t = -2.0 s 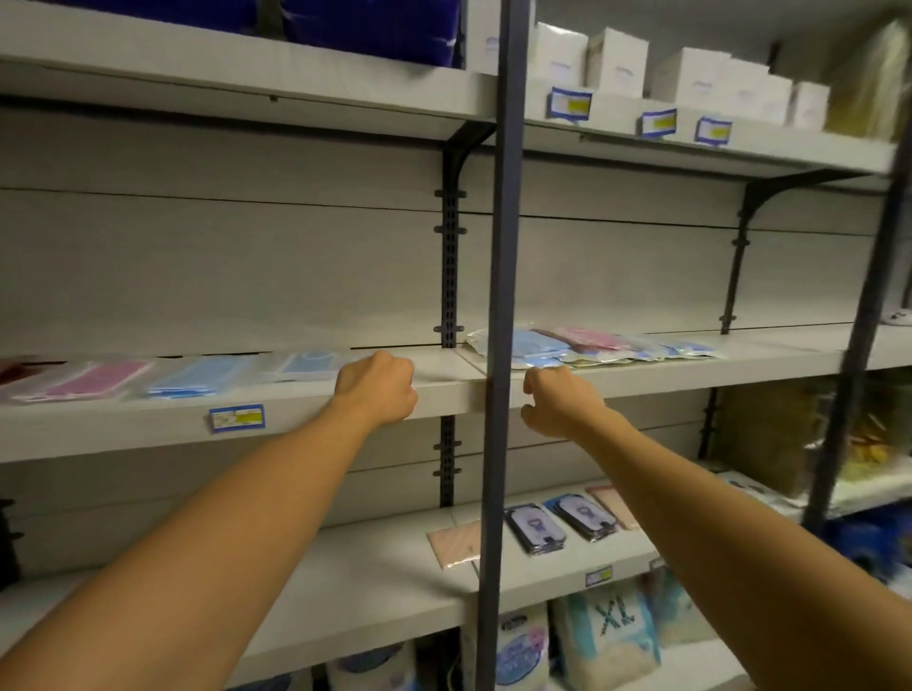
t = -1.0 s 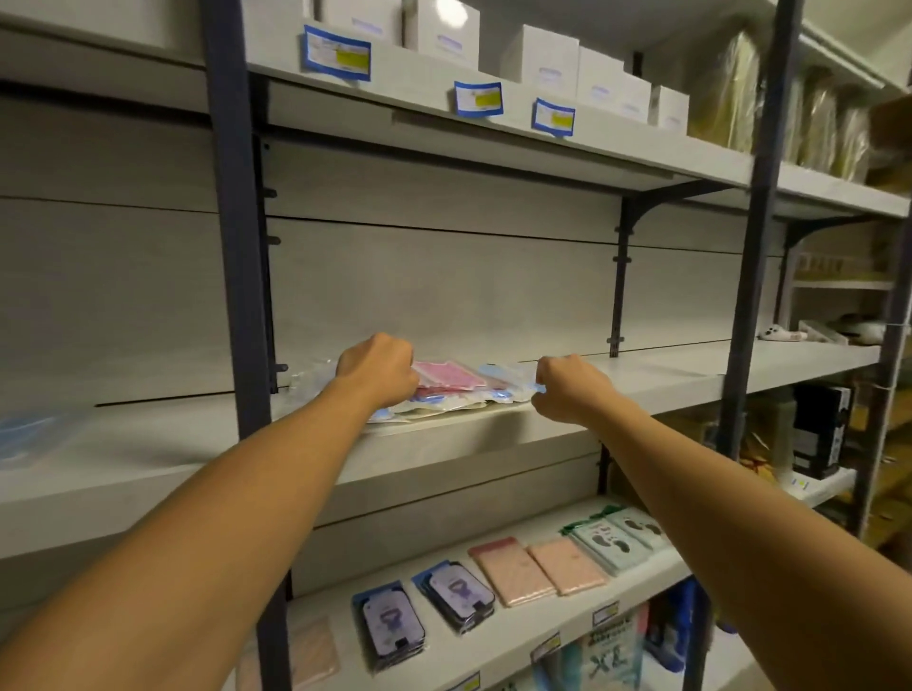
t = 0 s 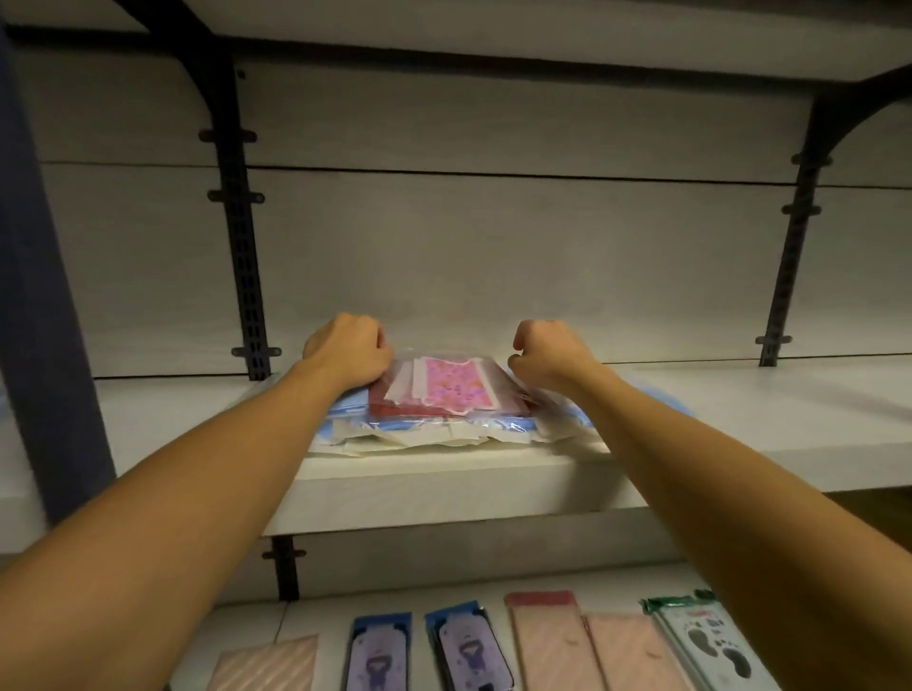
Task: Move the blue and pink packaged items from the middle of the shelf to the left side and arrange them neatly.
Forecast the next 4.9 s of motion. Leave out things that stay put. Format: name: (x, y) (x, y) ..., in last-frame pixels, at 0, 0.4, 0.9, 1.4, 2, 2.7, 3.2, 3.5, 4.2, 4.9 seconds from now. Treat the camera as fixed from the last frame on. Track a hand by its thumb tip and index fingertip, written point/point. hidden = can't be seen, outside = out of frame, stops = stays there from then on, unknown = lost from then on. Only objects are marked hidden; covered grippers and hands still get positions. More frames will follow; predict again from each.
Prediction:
light blue face mask in clear bag: (352, 400) (352, 400) (334, 385) (328, 376) (337, 369) (343, 367) (326, 356) (289, 359) (72, 359) outside
pink patterned face mask in clear bag: (455, 383) (455, 383) (458, 383) (475, 360) (484, 358) (481, 360) (479, 374) (464, 361) (322, 333) outside
left hand: (384, 347)/(382, 356) (300, 346)/(291, 364) (351, 370)/(329, 374) (316, 350)/(308, 323) (332, 353)/(321, 342) (337, 364)/(325, 345) (313, 345)/(305, 321) (268, 347)/(263, 324) (52, 332)/(37, 307) outside
right hand: (519, 360)/(520, 351) (472, 348)/(497, 363) (453, 370)/(476, 367) (475, 341)/(485, 334) (486, 351)/(498, 327) (490, 356)/(494, 345) (478, 361)/(485, 356) (473, 345)/(477, 316) (344, 313)/(342, 298) outside

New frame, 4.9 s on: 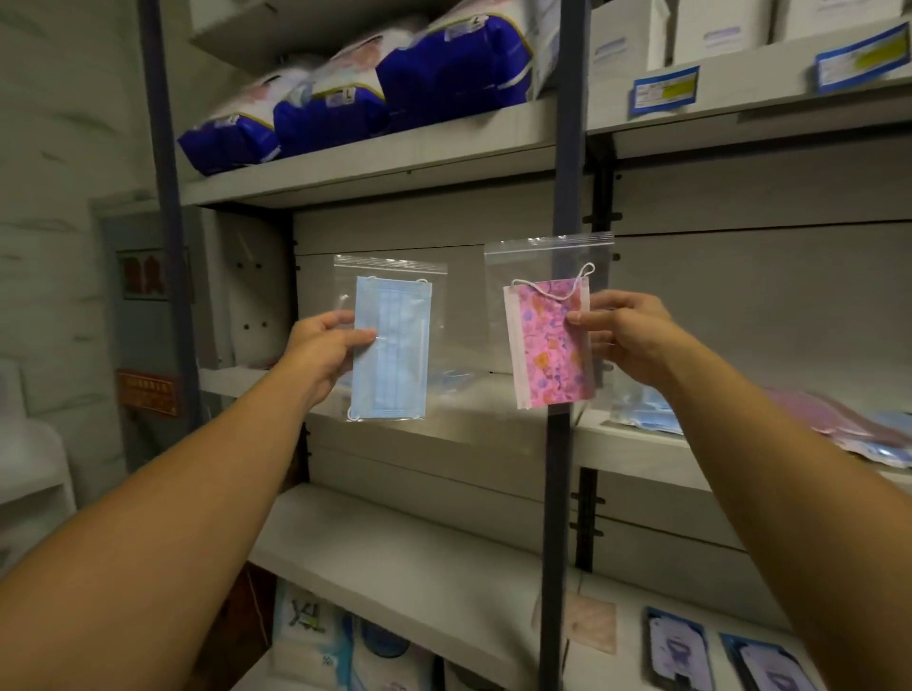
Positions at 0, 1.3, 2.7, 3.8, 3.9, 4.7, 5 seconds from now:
light blue face mask in clear bag: (389, 348) (286, 315) (332, 333) (361, 372) stops
pink patterned face mask in clear bag: (550, 342) (406, 326) (389, 331) (396, 337) (396, 337) (355, 338) (333, 355)
left hand: (376, 335)/(365, 318) (287, 309)/(282, 300) (345, 333)/(343, 325) (370, 363)/(369, 343) (371, 363)/(369, 341) (313, 344)/(317, 335) (304, 345)/(309, 339)
right hand: (567, 324)/(570, 313) (414, 315)/(424, 305) (410, 327)/(412, 323) (414, 329)/(421, 324) (414, 329)/(420, 324) (368, 332)/(374, 329) (345, 348)/(351, 344)

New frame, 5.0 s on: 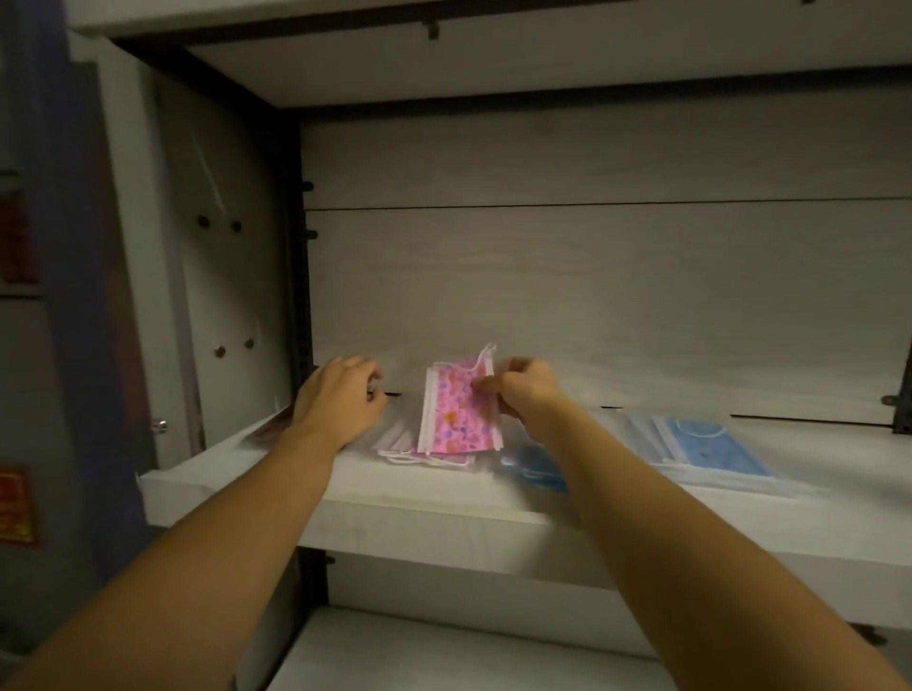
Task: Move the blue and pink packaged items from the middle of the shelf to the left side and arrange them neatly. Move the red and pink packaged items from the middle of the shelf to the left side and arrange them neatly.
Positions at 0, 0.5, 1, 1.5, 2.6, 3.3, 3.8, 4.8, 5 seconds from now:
pink patterned face mask in clear bag: (460, 407) (443, 432) stops
left hand: (378, 388)/(379, 374) (377, 387)/(379, 370) (386, 395)/(389, 380) (488, 378)/(489, 368) (896, 522)/(856, 501) outside outside outside outside
right hand: (476, 391)/(486, 383) (454, 406)/(497, 400) (490, 400)/(508, 381) (626, 413)/(641, 388) outside outside outside outside outside

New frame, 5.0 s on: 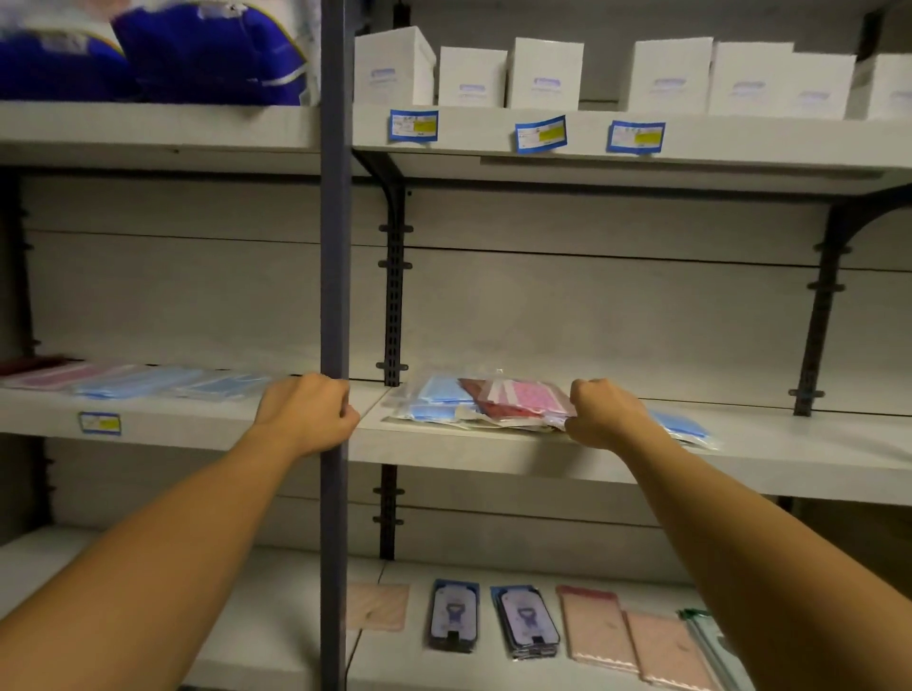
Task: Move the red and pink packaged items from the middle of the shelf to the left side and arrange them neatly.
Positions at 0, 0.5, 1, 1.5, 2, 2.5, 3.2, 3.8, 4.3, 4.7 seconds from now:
red face mask in clear wrapper: (480, 396) (480, 396) (480, 396) (475, 397) (463, 382) (467, 379) (471, 358) (444, 326) (365, 350) (209, 384)
pink patterned face mask in clear bag: (532, 395) (532, 395) (532, 395) (532, 395) (532, 395) (541, 396) (549, 390) (538, 362) (459, 367) (373, 378)
left hand: (351, 403)/(340, 409) (429, 381)/(426, 388) (471, 371)/(449, 385) (472, 372)/(471, 375) (450, 357)/(453, 342) (467, 370)/(468, 360) (465, 347)/(462, 316) (439, 308)/(431, 295) (361, 318)/(348, 302) (200, 352)/(188, 333)
right hand: (569, 420)/(576, 399) (579, 402)/(585, 387) (574, 389)/(578, 379) (559, 391)/(560, 382) (566, 383)/(560, 381) (544, 392)/(554, 388) (549, 383)/(567, 359) (544, 355)/(539, 345) (467, 354)/(465, 346) (384, 361)/(386, 354)

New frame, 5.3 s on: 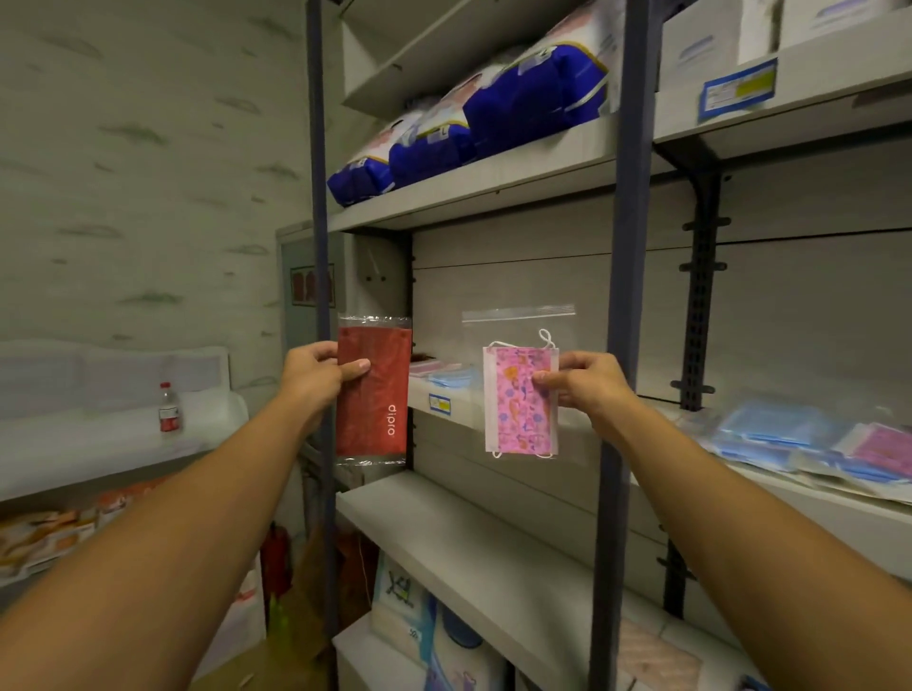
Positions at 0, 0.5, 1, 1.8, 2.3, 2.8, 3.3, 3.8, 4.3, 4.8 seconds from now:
red face mask in clear wrapper: (372, 390) (334, 391) (342, 350) (355, 343) (356, 338) (370, 335) (387, 348) (389, 354) stops
pink patterned face mask in clear bag: (520, 400) (458, 402) (432, 365) (418, 345) (417, 337) (422, 336) (421, 346) (423, 348) (427, 360) (430, 367)
left hand: (368, 363)/(364, 355) (337, 369)/(333, 362) (345, 334)/(341, 329) (359, 330)/(356, 327) (368, 329)/(366, 324) (388, 328)/(387, 324) (407, 349)/(406, 347) (408, 356)/(408, 345) stops
right hand: (534, 381)/(541, 376) (467, 385)/(475, 381) (439, 350)/(446, 349) (427, 335)/(432, 334) (426, 331)/(430, 330) (433, 329)/(437, 326) (434, 340)/(438, 338) (438, 342)/(441, 340) (438, 355)/(447, 356) (438, 364)/(464, 364)

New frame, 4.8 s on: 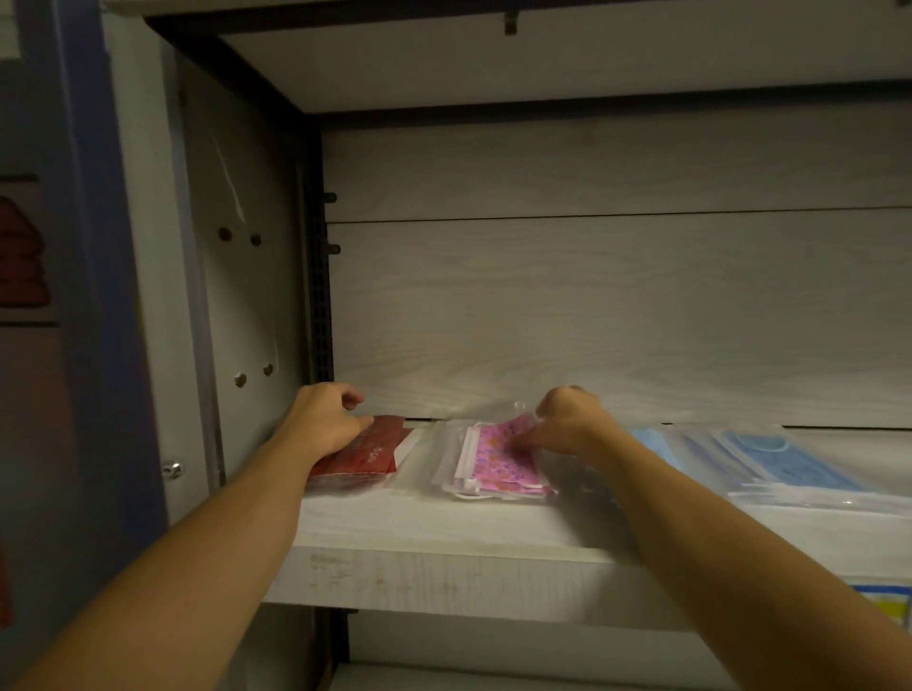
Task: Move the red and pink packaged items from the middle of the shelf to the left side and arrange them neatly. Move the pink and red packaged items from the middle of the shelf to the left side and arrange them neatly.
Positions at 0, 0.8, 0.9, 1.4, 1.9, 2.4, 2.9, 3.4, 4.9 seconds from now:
left hand: (373, 417)/(360, 393) (406, 401)/(404, 387) (435, 399)/(433, 384) (615, 426)/(602, 420) (809, 484)/(775, 468) outside outside outside outside
right hand: (504, 441)/(543, 428) (584, 430)/(590, 410) (625, 431)/(629, 407) (907, 489)/(889, 465) outside outside outside outside outside

